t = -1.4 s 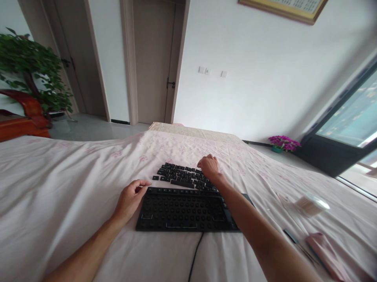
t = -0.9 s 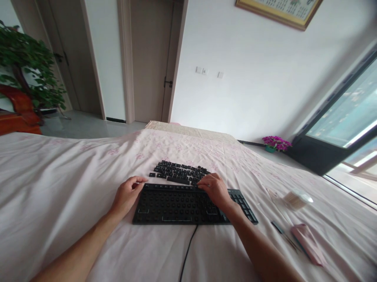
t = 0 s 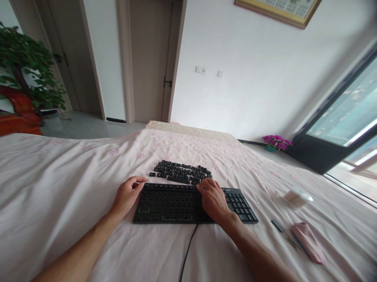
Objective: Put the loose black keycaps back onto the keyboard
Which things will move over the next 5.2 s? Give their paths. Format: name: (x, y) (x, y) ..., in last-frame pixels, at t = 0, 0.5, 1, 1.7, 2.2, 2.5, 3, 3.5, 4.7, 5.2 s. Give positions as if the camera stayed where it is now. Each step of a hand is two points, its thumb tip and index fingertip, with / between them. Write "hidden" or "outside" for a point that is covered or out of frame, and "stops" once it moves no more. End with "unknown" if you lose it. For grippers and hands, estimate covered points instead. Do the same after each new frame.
small black keycap: hidden hidden (199, 166) (199, 163) (198, 171) (203, 186) stops
right hand: (202, 192)/(196, 191) (208, 178)/(200, 177) (202, 166)/(200, 167) (200, 163)/(198, 165) (199, 171)/(197, 172) (205, 185)/(202, 185) (203, 188)/(200, 188) (209, 196)/(200, 187) (205, 187)/(202, 188) (204, 188)/(201, 189)

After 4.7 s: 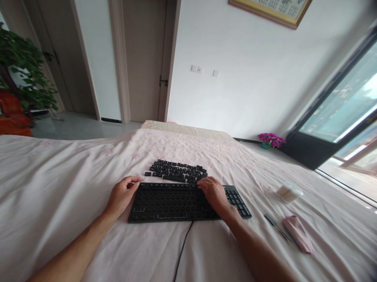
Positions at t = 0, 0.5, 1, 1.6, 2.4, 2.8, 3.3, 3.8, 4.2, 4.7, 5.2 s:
right hand: (200, 185)/(197, 186) (199, 185)/(196, 187) (200, 189)/(194, 188) (206, 197)/(195, 184) (199, 185)/(196, 186) (199, 185)/(196, 187) (203, 190)/(194, 185) (207, 185)/(197, 179) (204, 167)/(199, 166) (202, 165)/(199, 165) (199, 163)/(198, 164)

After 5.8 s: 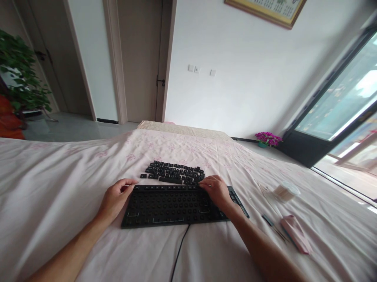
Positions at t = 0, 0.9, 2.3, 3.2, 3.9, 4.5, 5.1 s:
small black keycap: hidden hidden (199, 168) (200, 168) (203, 187) stops
right hand: (202, 184)/(199, 185) (201, 187)/(198, 188) (204, 168)/(199, 167) (203, 168)/(201, 166) (207, 187)/(203, 186) (206, 187)/(202, 188) (206, 187)/(203, 190)

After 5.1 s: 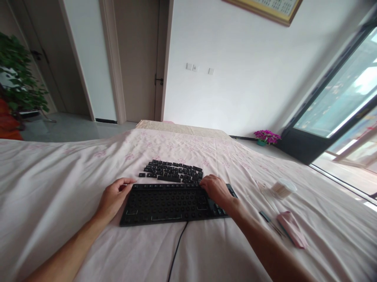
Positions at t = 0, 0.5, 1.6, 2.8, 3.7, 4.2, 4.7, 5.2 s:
right hand: (204, 184)/(201, 188) (204, 184)/(201, 189) (204, 185)/(199, 185) (203, 184)/(202, 188) (205, 186)/(203, 191) (208, 194)/(201, 190) (209, 167)/(204, 166) (199, 167)/(198, 167)

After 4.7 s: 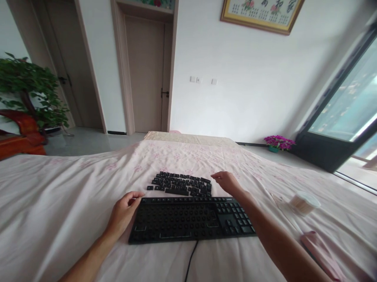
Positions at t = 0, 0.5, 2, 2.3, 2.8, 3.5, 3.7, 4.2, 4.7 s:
left hand: (142, 198)/(142, 196) (143, 197)/(143, 195) (143, 198)/(142, 194) (143, 198)/(142, 194) (150, 202)/(151, 197) stops
right hand: (217, 180)/(212, 178) (206, 179)/(206, 179) (211, 186)/(209, 186) unknown

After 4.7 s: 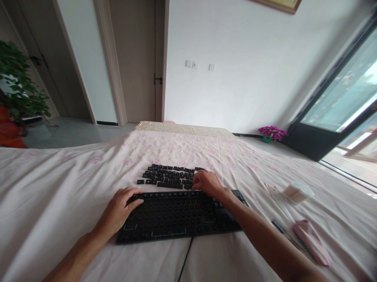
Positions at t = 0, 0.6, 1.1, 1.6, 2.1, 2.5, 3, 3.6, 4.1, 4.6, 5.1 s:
small black keycap: hidden hidden hidden hidden hidden hidden (151, 164) (139, 198) stops
left hand: (141, 199)/(143, 194) (141, 196)/(143, 193) (142, 192)/(144, 190) (133, 187)/(138, 185) (132, 186)/(137, 183) (131, 184)/(136, 182) (130, 182)/(135, 180) (130, 184)/(135, 181) stops
right hand: (194, 188)/(195, 185) (225, 184)/(225, 181) (228, 184)/(226, 187) (228, 185)/(225, 184) (219, 177)/(218, 172) (157, 162)/(156, 162) (150, 162)/(152, 162) (141, 198)/(140, 198) (142, 205)/(139, 203) (140, 202)/(139, 203) (142, 201)/(141, 199)

